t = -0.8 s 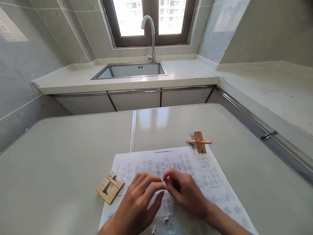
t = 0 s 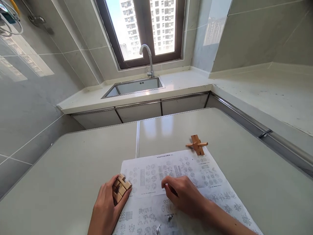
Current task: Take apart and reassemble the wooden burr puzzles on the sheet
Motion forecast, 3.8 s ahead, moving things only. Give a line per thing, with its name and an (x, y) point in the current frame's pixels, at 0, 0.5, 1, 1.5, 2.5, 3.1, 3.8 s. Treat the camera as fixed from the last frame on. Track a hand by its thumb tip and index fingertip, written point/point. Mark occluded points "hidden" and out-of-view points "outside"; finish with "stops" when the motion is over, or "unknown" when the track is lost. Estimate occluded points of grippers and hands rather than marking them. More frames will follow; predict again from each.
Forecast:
light wooden burr puzzle: (121, 187) (149, 185) (159, 176) (158, 177) (160, 173) stops
left hand: (128, 190)/(119, 176) (152, 190)/(151, 172) (165, 183)/(164, 165) (162, 192)/(156, 167) (162, 193)/(157, 167) (164, 189)/(158, 166) (165, 192)/(160, 167)
right hand: (168, 186)/(163, 191) (164, 181)/(162, 179) (162, 178)/(165, 168) (163, 177)/(164, 173) (165, 171)/(164, 170) (164, 172)/(165, 173) (165, 174)/(167, 174)

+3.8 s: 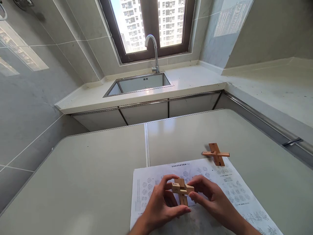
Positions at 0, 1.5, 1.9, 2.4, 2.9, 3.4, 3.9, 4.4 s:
light wooden burr puzzle: (182, 190) (182, 191) (182, 191) (182, 190) (178, 185) (175, 183) (178, 185) (182, 190)
left hand: (192, 214)/(179, 181) (194, 218)/(181, 183) (193, 217)/(181, 183) (194, 218)/(181, 183) (186, 204)/(174, 176) (181, 195)/(169, 173) (185, 202)/(171, 175) (190, 211)/(176, 180)
right hand: (189, 192)/(189, 188) (189, 190)/(189, 190) (190, 189)/(190, 189) (189, 189)/(190, 190) (190, 188)/(188, 185) (187, 204)/(181, 197) (193, 194)/(189, 184) (194, 195)/(190, 185)

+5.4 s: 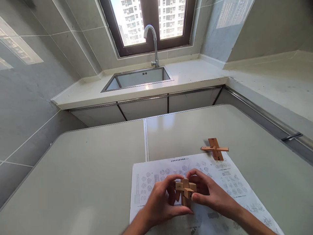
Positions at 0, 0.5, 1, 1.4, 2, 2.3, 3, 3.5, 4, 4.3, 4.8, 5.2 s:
light wooden burr puzzle: (185, 190) (187, 191) (183, 186) (183, 187) (194, 160) (201, 155) stops
left hand: (194, 219)/(184, 181) (196, 223)/(185, 179) (192, 212)/(181, 176) (190, 207)/(180, 175) (189, 201)/(176, 169) (188, 200)/(177, 171) (185, 196)/(179, 173) (187, 200)/(181, 176) (186, 198)/(182, 176) (186, 197)/(182, 178) (171, 185)/(162, 190) (154, 176)/(145, 183)
right hand: (191, 196)/(189, 184) (194, 196)/(189, 183) (192, 183)/(187, 181) (190, 182)/(188, 191) (199, 163)/(196, 175) (204, 158)/(205, 165) (206, 156)/(205, 161) (208, 156)/(211, 164) (212, 156)/(217, 168) (204, 161)/(213, 175) (193, 185)/(205, 190) (192, 190)/(209, 195)

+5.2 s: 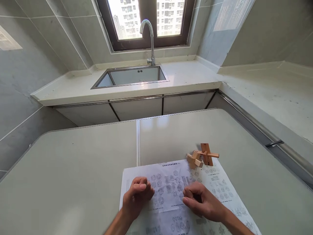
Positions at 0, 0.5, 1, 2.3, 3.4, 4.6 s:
left hand: (145, 187)/(135, 192) (138, 178)/(131, 187) (134, 174)/(127, 184) (132, 168)/(126, 179) (133, 167)/(126, 177) (133, 166)/(127, 176)
right hand: (183, 201)/(200, 203) (184, 197)/(198, 199) (190, 191)/(199, 195) (191, 186)/(199, 190) (192, 181)/(201, 187) (222, 159)/(225, 166)

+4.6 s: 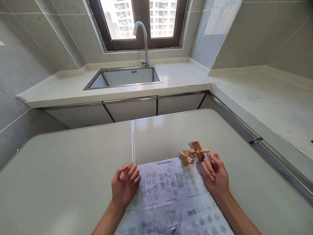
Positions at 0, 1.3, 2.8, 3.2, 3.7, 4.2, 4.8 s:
dark wooden cross puzzle: (199, 151) (201, 153) (182, 185) (174, 187) (164, 180) (166, 182) (167, 187)
left hand: (129, 167)/(123, 177) (129, 167)/(122, 177) (161, 192)/(159, 196) (173, 202)/(173, 204) (167, 190)/(167, 189) (166, 193)/(166, 196) (166, 199)/(166, 203)
right hand: (211, 156)/(213, 162) (213, 155)/(210, 152) (194, 187)/(196, 196) (189, 187)/(189, 193) (179, 183)/(176, 174) (171, 187)/(172, 175) (168, 191)/(166, 189)

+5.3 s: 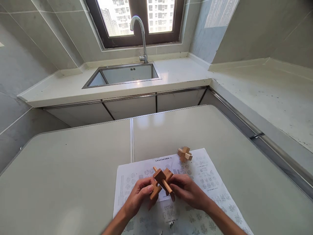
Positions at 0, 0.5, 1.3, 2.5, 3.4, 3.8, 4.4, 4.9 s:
dark wooden cross puzzle: (161, 183) (162, 184) (163, 183) (153, 164) (157, 167) (160, 170) (169, 184) (169, 182)
left hand: (154, 185)/(154, 196) (153, 184)/(153, 195) (152, 178)/(149, 191) (144, 168)/(145, 179) (149, 171)/(147, 181) (152, 173)/(149, 184) (159, 186)/(155, 196) (158, 187)/(153, 196)
right hand: (168, 185)/(166, 192) (167, 187)/(166, 193) (165, 192)/(164, 193) (168, 185)/(168, 190) (168, 180)/(168, 180) (170, 182)/(167, 171) (168, 195)/(164, 183) (170, 189)/(168, 183)

